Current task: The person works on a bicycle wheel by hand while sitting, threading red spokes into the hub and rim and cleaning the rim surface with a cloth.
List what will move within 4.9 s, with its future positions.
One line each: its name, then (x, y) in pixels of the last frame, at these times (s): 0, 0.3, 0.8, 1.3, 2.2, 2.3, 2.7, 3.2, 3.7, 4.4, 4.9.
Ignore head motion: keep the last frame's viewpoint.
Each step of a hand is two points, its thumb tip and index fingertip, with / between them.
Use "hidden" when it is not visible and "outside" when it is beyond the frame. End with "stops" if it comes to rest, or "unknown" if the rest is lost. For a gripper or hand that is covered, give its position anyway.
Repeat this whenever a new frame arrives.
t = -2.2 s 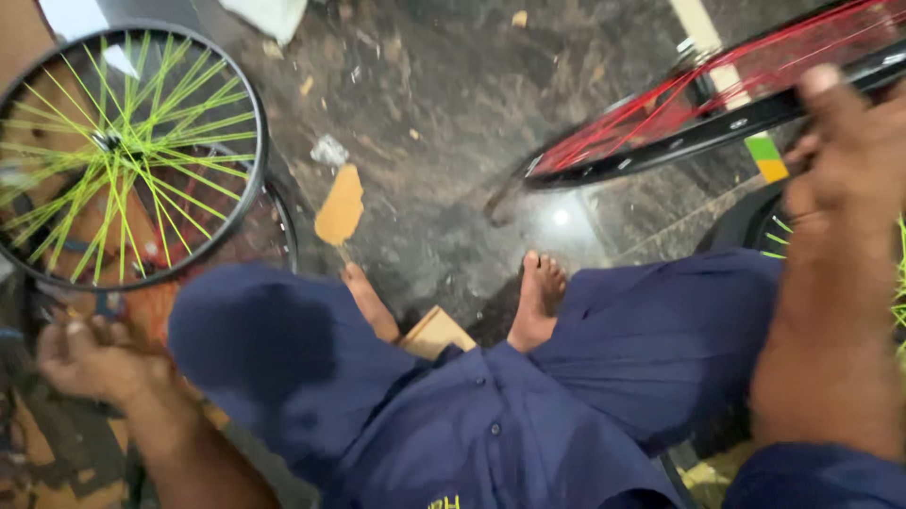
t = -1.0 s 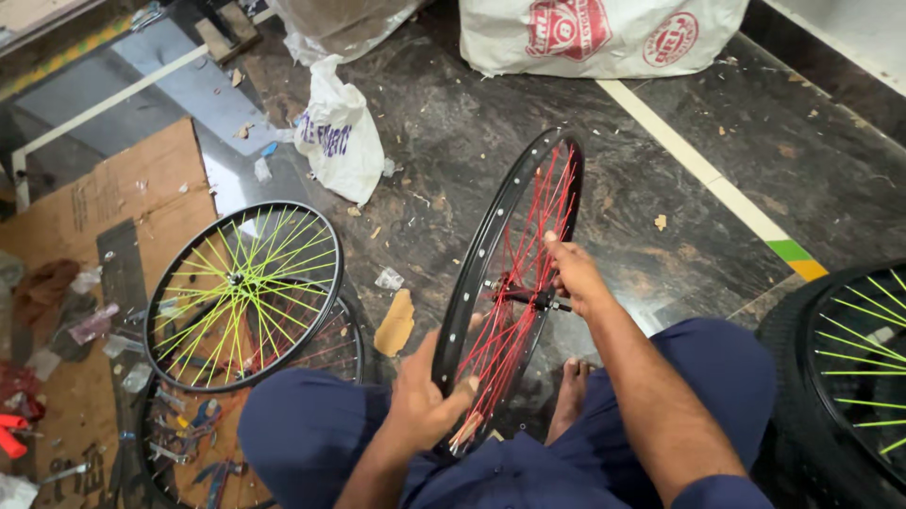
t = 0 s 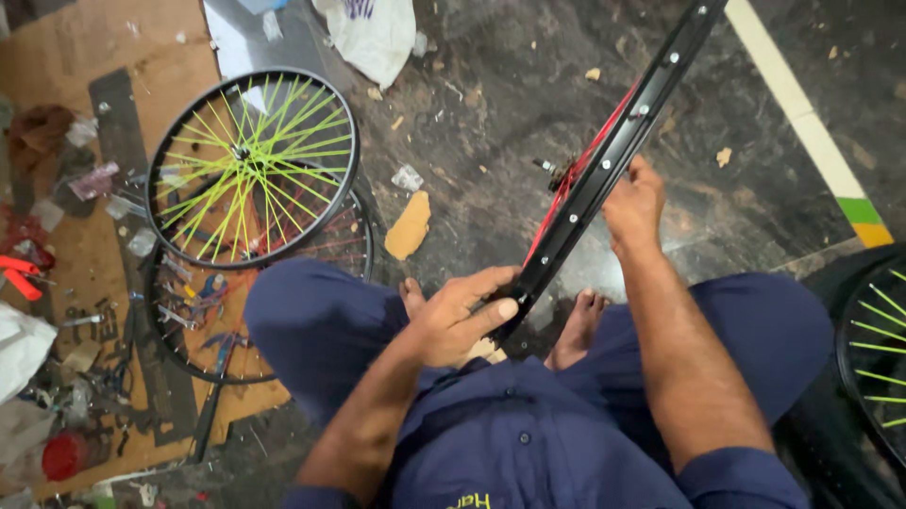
black bicycle wheel with red spokes: (602, 177) (600, 178) (597, 172) (599, 170) (627, 166) (632, 167) (638, 166) (660, 166) (584, 175) (554, 192) (552, 189)
left hand: (511, 308)/(525, 277) (517, 299)/(519, 266) (509, 297)/(518, 271) (539, 212)/(546, 202) (577, 267)/(575, 226) (566, 265)/(578, 225) (575, 275)/(587, 234) (581, 274)/(587, 225) (541, 206)/(544, 197) (516, 154)/(525, 187) (522, 290)/(517, 239)
right hand: (602, 166)/(601, 162) (602, 165)/(602, 164) (597, 169)/(597, 172) (596, 165)/(595, 167) (565, 279)/(585, 238) (552, 268)/(575, 235) (563, 278)/(585, 245) (706, 174)/(686, 121) (676, 140)/(682, 125) (577, 185)/(590, 175) (582, 177)/(589, 178)

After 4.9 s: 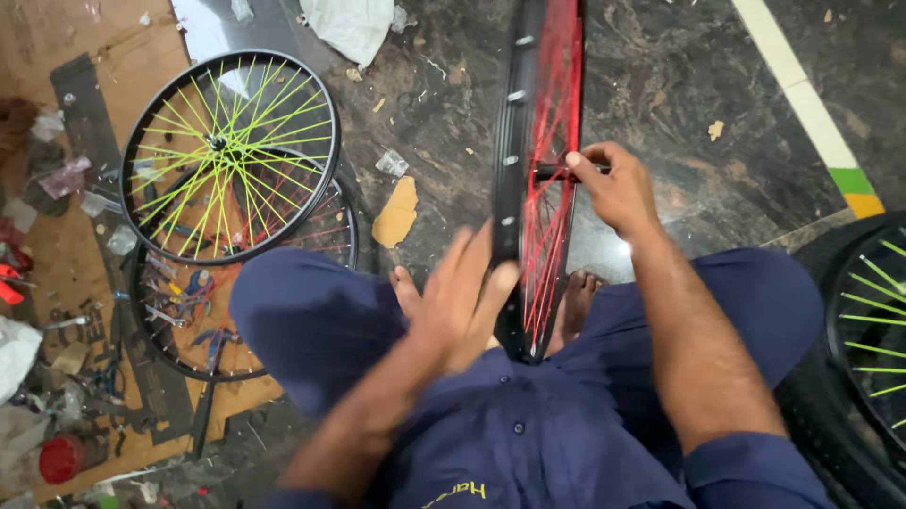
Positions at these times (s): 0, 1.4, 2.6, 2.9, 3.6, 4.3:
black bicycle wheel with red spokes: (542, 170) (517, 196) (464, 195) (471, 195) (469, 197) (470, 207)
small round silver spoke wrench: hidden (459, 192) (432, 221) (422, 224) (418, 229) (394, 267)
left hand: (509, 272)/(504, 221) (411, 161)/(409, 192) (394, 173)/(379, 175) (391, 165)/(374, 192) (383, 151)/(371, 181) (366, 143)/(385, 159)
right hand: (576, 156)/(584, 156) (472, 193)/(471, 193) (430, 244)/(439, 224) (420, 245)/(426, 225) (417, 251)/(425, 230) (400, 270)/(394, 262)

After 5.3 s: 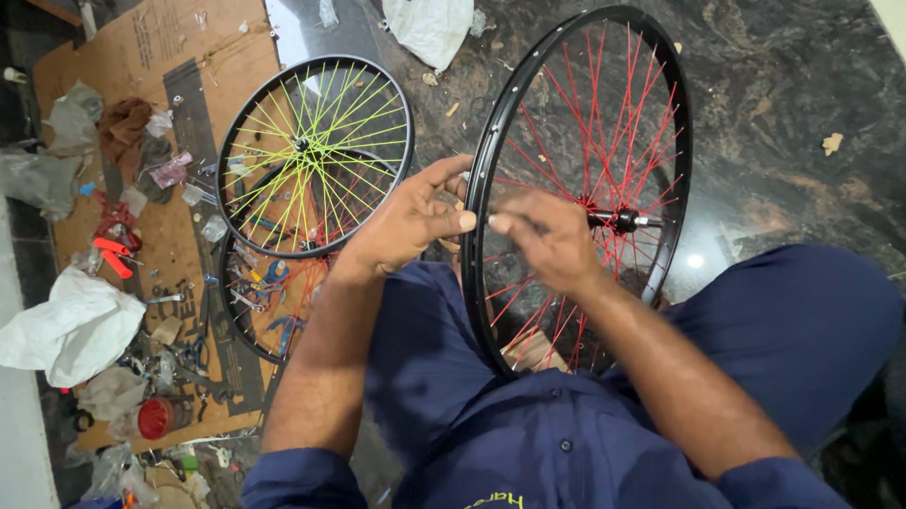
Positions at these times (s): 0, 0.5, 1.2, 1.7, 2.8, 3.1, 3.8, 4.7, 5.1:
small round silver spoke wrench: (492, 241) (498, 223) (496, 224) (495, 227) (471, 248) (477, 251) (479, 253) (475, 240) (477, 235)
left hand: (471, 221)/(478, 165) (474, 225)/(483, 165) (470, 231)/(480, 167) (471, 230)/(483, 166) (467, 142)/(447, 171) (471, 146)/(448, 177) (476, 145)/(456, 172) (480, 153)/(453, 168) (479, 153)/(453, 164)
right hand: (500, 220)/(500, 209) (492, 242)/(497, 216) (507, 234)/(517, 222) (482, 241)/(478, 208) (482, 253)/(485, 244) (474, 263)/(482, 248) (488, 253)/(492, 237) (479, 252)/(487, 239) (474, 258)/(467, 235)

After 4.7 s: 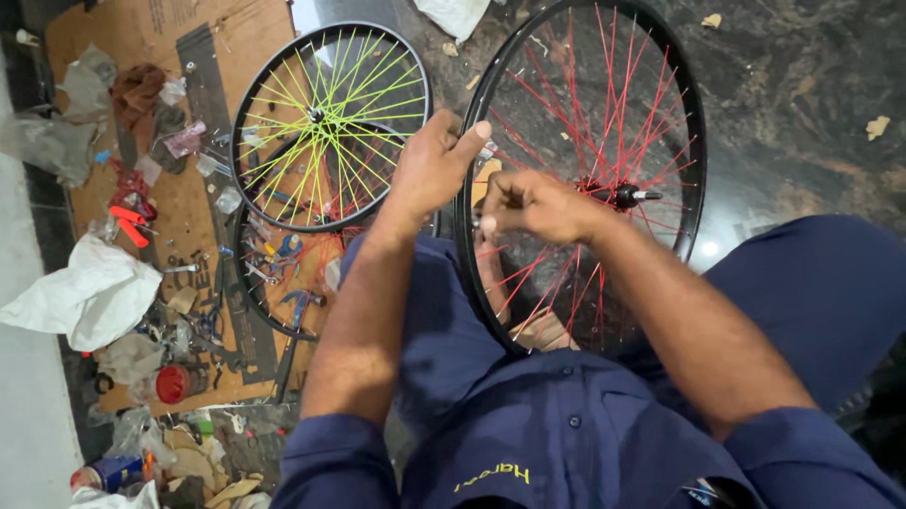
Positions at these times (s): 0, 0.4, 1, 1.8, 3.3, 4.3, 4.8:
left hand: (486, 131)/(458, 147) (484, 132)/(459, 143) (486, 129)/(456, 145) (480, 122)/(458, 143) (464, 143)/(463, 151) (476, 161)/(461, 168) (478, 164)/(461, 172)
right hand: (482, 232)/(491, 220) (478, 239)/(471, 215) (483, 227)/(482, 203) (480, 237)/(475, 211) (477, 218)/(476, 226) (476, 216)/(471, 216) (471, 246)/(469, 214)

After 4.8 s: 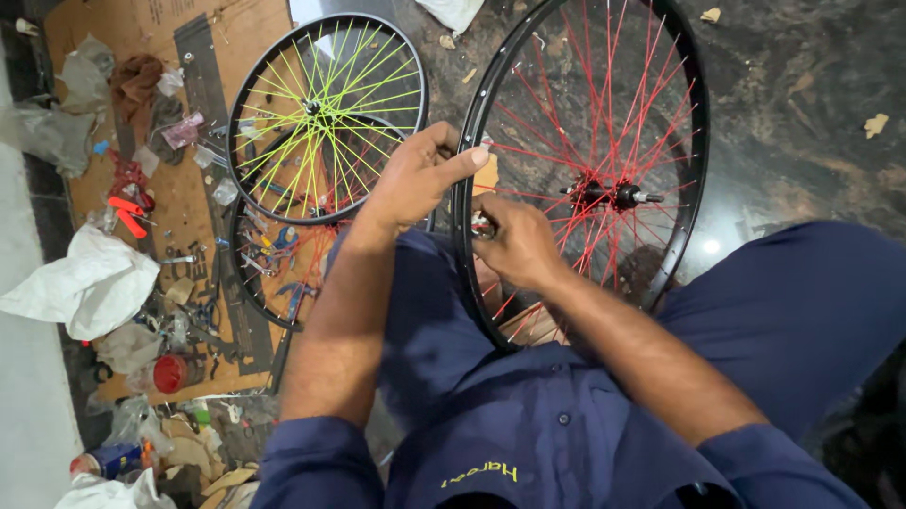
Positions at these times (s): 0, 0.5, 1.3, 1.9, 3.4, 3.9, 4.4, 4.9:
left hand: (481, 160)/(464, 167) (480, 156)/(464, 165) (458, 210)/(468, 162) (459, 234)/(466, 163) stops
right hand: (472, 243)/(471, 210) (474, 242)/(479, 211) (498, 233)/(485, 227) (474, 247)/(480, 220) (473, 247)/(474, 228) (472, 249)/(473, 217) (487, 251)/(479, 223) (469, 251)/(469, 234)

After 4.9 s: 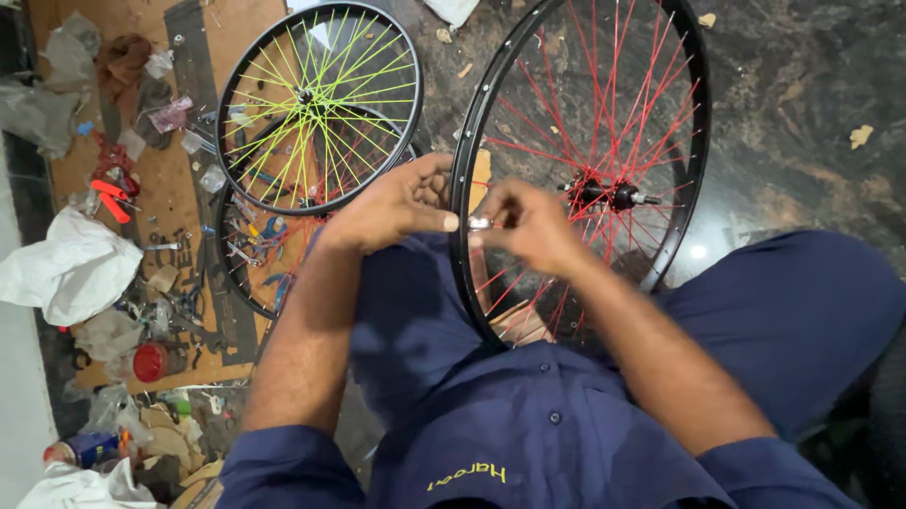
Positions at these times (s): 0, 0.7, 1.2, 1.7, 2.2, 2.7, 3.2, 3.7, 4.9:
small round silver spoke wrench: (478, 222) (478, 222) (477, 220) (466, 238) (498, 163) (480, 187) (483, 180) (486, 182) (479, 183)
left hand: (454, 226)/(474, 169) (453, 227)/(472, 173) (452, 225)/(474, 170) (451, 145)/(457, 143) (454, 165)/(453, 165) (454, 173)/(451, 177) (459, 179)/(448, 180) (456, 173)/(450, 179) (455, 184)/(453, 169)
right hand: (468, 240)/(469, 223) (467, 239)/(467, 222) (470, 238)/(469, 207) (473, 243)/(473, 233) (503, 180)/(509, 160) (495, 191)/(487, 178) (492, 192)/(491, 175) (474, 196)/(485, 179) (465, 205)/(475, 169)

